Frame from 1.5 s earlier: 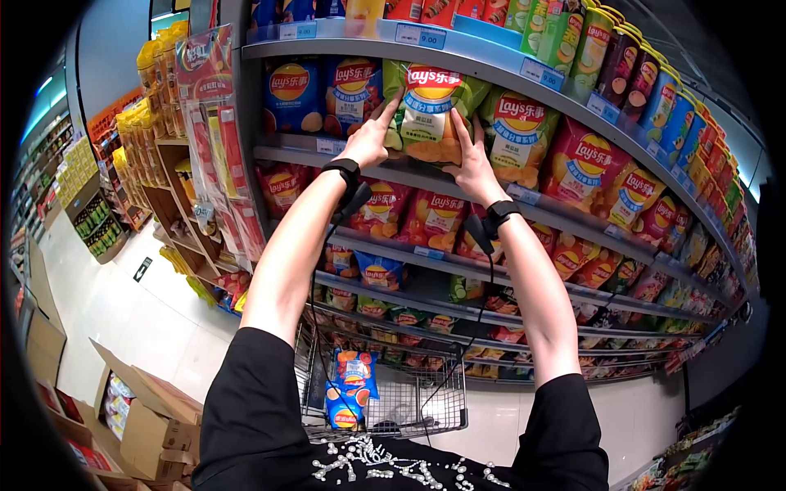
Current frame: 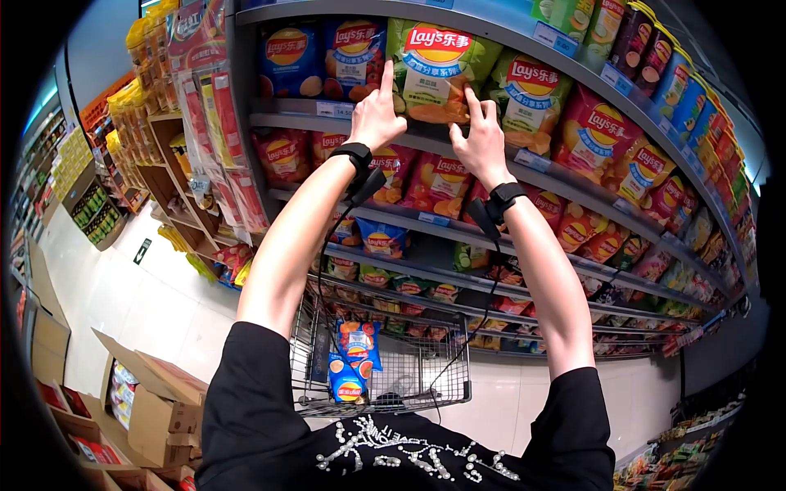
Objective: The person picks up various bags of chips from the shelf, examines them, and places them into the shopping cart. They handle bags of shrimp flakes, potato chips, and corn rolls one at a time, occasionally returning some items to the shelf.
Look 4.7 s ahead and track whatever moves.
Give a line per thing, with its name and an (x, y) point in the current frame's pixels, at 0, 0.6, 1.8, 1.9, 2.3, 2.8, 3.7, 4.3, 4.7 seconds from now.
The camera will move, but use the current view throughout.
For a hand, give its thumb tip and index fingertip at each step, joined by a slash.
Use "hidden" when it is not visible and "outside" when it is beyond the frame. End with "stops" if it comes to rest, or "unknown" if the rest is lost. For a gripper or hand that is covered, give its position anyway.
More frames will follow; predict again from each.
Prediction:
green Lay's cucumber chip bag: (436, 71) (436, 68) (451, 81) stops
blue Lay's chip bag with black top strip: (349, 382) (349, 382) (349, 382) (349, 382) (349, 382) (342, 380) (366, 359) (324, 350) (313, 346)
left hand: (396, 110)/(386, 55) (394, 110)/(381, 67) (327, 376)/(323, 368) (331, 381)/(326, 373) (323, 370)/(318, 365) (319, 367)/(313, 364) (323, 363)/(327, 365) (306, 352)/(307, 343) (293, 343)/(299, 335)
right hand: (460, 123)/(470, 85) (462, 112)/(475, 80) (400, 384)/(401, 373) (399, 382)/(399, 374) (364, 357)/(363, 350) (338, 373)/(337, 355) (379, 365)/(382, 366) (375, 380)/(373, 379) (320, 348)/(333, 340)

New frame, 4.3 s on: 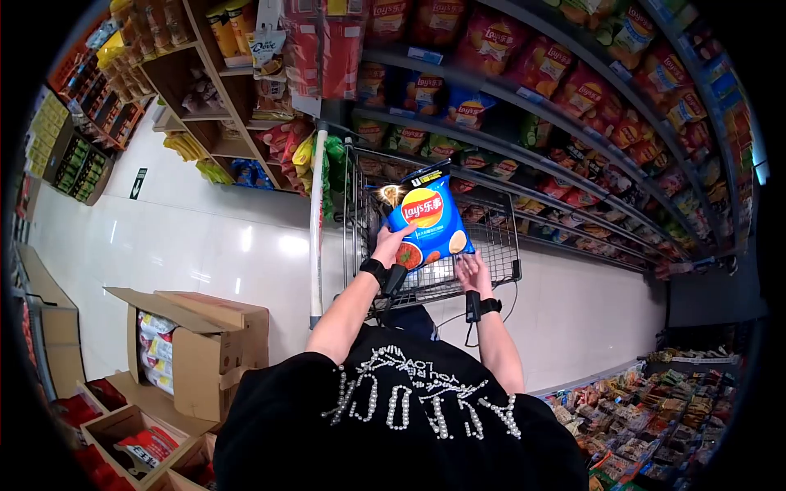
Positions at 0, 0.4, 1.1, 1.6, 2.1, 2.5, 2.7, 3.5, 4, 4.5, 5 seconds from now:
blue Lay's chip bag with black top strip: (426, 220) (421, 216) (411, 208) (411, 214) (409, 217) (454, 95) outside outside outside outside outside
left hand: (414, 223)/(404, 216) (412, 211)/(409, 203) (387, 200)/(391, 200) (385, 205)/(390, 205) (384, 208)/(390, 207) (449, 108)/(400, 55) (476, 13)/outside outside outside outside (476, 12)/outside
right hand: (478, 248)/(468, 249) (438, 214)/(438, 208) (435, 209)/(439, 199) (436, 215)/(441, 204) (435, 219)/(443, 205) (478, 99)/(500, 74) (487, 33)/outside outside outside outside (494, 64)/(490, 37)

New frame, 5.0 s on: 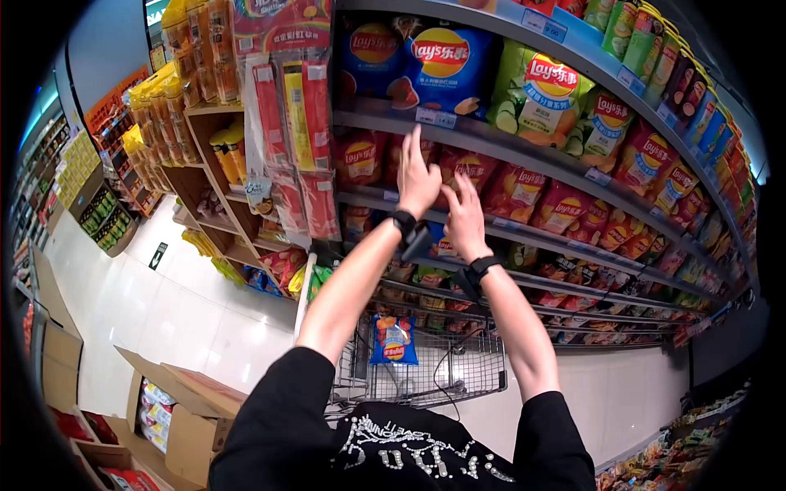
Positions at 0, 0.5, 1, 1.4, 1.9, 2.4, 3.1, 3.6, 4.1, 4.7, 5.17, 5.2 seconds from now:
blue Lay's tomato chip bag with white label: (394, 340) (394, 340) (394, 340) (395, 343) (402, 351) (406, 368) (410, 373) (430, 369) (407, 363) (423, 363) (413, 360) (413, 360)
left hand: (430, 161)/(417, 124) (372, 363)/(373, 358) (372, 372)/(371, 372) (372, 380)/(371, 377) (381, 375)/(381, 374) (399, 367)/(399, 372) (399, 374)/(394, 360) (384, 361)/(400, 365) (395, 371)/(388, 356) (395, 359)/(401, 356) (380, 354)/(389, 354) (379, 354)/(388, 353)
right hand: (453, 213)/(446, 185) (432, 368)/(431, 364) (408, 358)/(408, 355) (402, 359)/(419, 349) (400, 359)/(402, 357) (411, 380)/(410, 377) (470, 383)/(465, 385) (449, 382)/(443, 377) (432, 394)/(433, 383) (442, 367)/(442, 358) unknown

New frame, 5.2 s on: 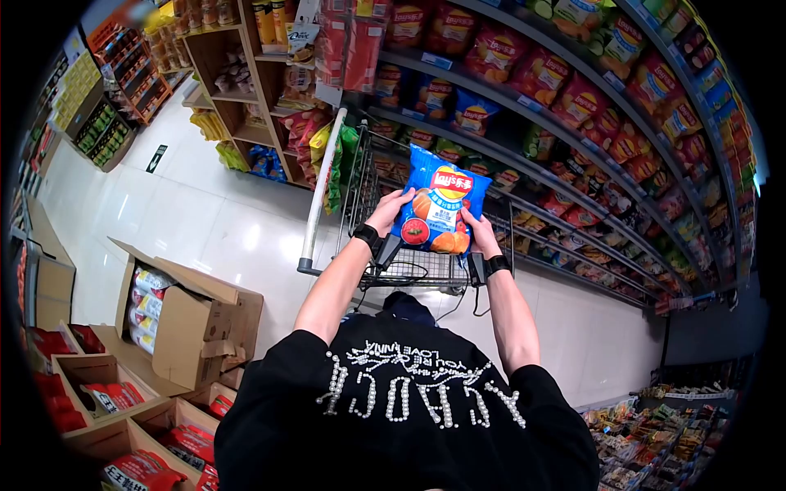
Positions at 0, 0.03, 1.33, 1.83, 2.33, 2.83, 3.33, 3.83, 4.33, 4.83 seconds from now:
blue Lay's tomato chip bag with white label: (442, 203) (441, 203) outside outside outside outside outside outside outside outside
left hand: (413, 186)/(419, 191) (412, 186)/(419, 191) outside outside outside outside outside outside outside (432, 68)/(425, 56)

